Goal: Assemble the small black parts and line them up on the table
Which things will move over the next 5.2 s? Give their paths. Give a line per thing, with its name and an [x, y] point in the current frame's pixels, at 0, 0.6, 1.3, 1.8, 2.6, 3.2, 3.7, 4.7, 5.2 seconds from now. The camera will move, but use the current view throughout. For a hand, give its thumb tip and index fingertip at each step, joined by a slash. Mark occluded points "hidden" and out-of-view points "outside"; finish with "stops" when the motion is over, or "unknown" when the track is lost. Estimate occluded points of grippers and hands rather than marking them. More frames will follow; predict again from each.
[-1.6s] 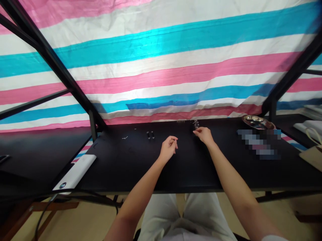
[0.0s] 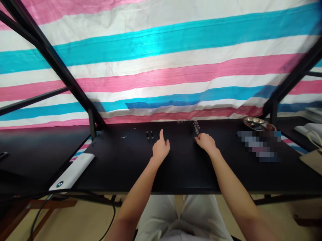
small black cylindrical part with metal tip: [152, 135] [153, 134] [177, 138] [177, 137] [177, 136] [176, 135] [177, 138] [178, 142] [191, 136]
left hand: [167, 141]/[161, 130] [156, 135]/[154, 132] [176, 139]/[175, 137] [175, 137]/[174, 137] [174, 137]/[173, 136] [170, 135]/[169, 135] [177, 141]/[175, 140] [180, 145]/[176, 144] [179, 144]/[175, 144]
right hand: [196, 138]/[198, 140] [186, 139]/[187, 142] [180, 138]/[179, 137] [181, 137]/[179, 137] [181, 136]/[180, 136] [184, 134]/[183, 134] [182, 137]/[181, 136] [178, 148]/[178, 148] [189, 138]/[190, 138]

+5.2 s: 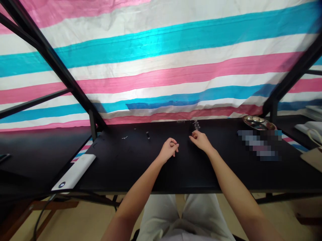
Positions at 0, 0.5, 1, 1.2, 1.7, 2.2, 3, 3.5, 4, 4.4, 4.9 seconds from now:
small black cylindrical part with metal tip: [148, 135] [148, 135] [148, 135] [148, 135] [148, 135] [148, 135] [148, 135] [148, 133] [162, 133] [173, 140] [174, 139]
left hand: [179, 144]/[176, 144] [179, 145]/[177, 145] [178, 145]/[177, 145] [179, 145]/[178, 145] [179, 145]/[178, 145] [179, 145]/[178, 145] [170, 141]/[171, 141] [151, 136]/[148, 129] [166, 132]/[164, 133] [174, 139]/[173, 141] [172, 138]/[171, 138]
right hand: [190, 137]/[191, 137] [193, 135]/[194, 135] [196, 136]/[194, 134] [195, 136]/[194, 135] [194, 135]/[194, 135] [198, 134]/[199, 135] [194, 137]/[198, 142] [190, 137]/[195, 142] [186, 137]/[188, 142] [177, 144]/[176, 140] [178, 142]/[177, 141]

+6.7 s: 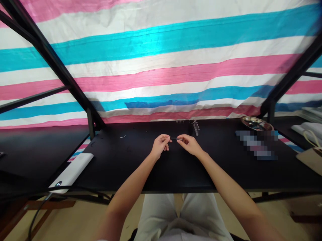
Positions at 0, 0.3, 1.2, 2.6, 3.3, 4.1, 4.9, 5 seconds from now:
small black cylindrical part with metal tip: [174, 139] [174, 138] [174, 141] [192, 135] stops
left hand: [170, 138]/[169, 138] [170, 137]/[169, 137] [173, 141]/[173, 140] [172, 141]/[172, 141] [172, 142]/[173, 142] [174, 144]/[174, 143] [179, 151]/[181, 151] [181, 151]/[182, 151]
right hand: [178, 141]/[177, 139] [179, 141]/[178, 139] [176, 143]/[175, 143] [192, 136]/[193, 137] [198, 137]/[197, 137] [197, 139]/[198, 138] stops

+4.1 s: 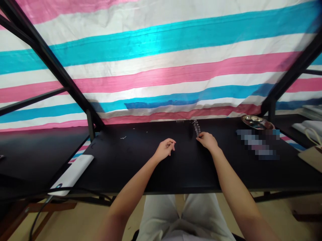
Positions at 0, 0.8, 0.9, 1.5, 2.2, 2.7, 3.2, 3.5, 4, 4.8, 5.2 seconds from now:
small black cylindrical part with metal tip: [192, 134] [192, 134] [192, 134] [192, 134] [187, 137] [183, 135] [183, 134] stops
left hand: [174, 144]/[175, 144] [179, 152]/[182, 151] [181, 151]/[183, 151] [189, 140]/[194, 130] [187, 139]/[187, 137] [184, 133]/[182, 134] [182, 132]/[181, 132] [183, 132]/[181, 133] [187, 134]/[185, 133] [181, 130]/[180, 130] [181, 131]/[179, 132]
right hand: [197, 138]/[199, 137] [198, 139]/[200, 137] [198, 139]/[200, 137] [197, 139]/[200, 137] [196, 137]/[199, 138] [193, 139]/[194, 140] [189, 141]/[190, 142] [189, 142]/[190, 142] [190, 142]/[191, 142] [189, 134]/[187, 131] [188, 135]/[186, 132]

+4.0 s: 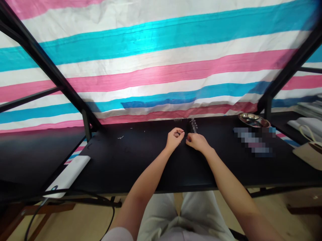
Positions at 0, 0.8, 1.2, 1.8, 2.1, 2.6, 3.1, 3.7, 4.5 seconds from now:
small black cylindrical part with metal tip: [182, 133] [181, 130] [181, 132] [180, 131] [179, 131] [146, 128] [144, 130] stops
left hand: [184, 133]/[183, 132] [178, 129]/[178, 129] [178, 130]/[177, 131] [185, 132]/[183, 135] [183, 130]/[181, 134] [150, 131]/[149, 133] [147, 134]/[146, 136] [173, 144]/[171, 138] [189, 133]/[187, 132]
right hand: [187, 140]/[189, 141] [186, 133]/[185, 130] [186, 134]/[183, 131] [186, 135]/[184, 132] [185, 136]/[183, 131] [184, 137]/[181, 136] [191, 132]/[189, 129] [198, 134]/[200, 132] [194, 133]/[197, 133]

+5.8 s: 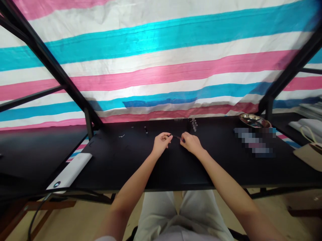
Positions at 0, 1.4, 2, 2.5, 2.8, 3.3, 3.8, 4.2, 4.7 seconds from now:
small black cylindrical part with metal tip: [174, 136] [172, 138] [163, 133] [150, 131] stops
left hand: [172, 136]/[171, 136] [175, 139]/[173, 140] [167, 135]/[165, 136] [152, 132]/[151, 133] [152, 132]/[150, 132] [152, 133]/[151, 133] [164, 142]/[161, 141] [188, 138]/[186, 130] [189, 134]/[190, 127]
right hand: [182, 140]/[183, 140] [177, 141]/[175, 139] [175, 141]/[173, 137] [177, 140]/[175, 141] [178, 140]/[175, 140] [179, 140]/[176, 141] [191, 136]/[191, 137] [194, 134]/[197, 133] [194, 131]/[197, 131]

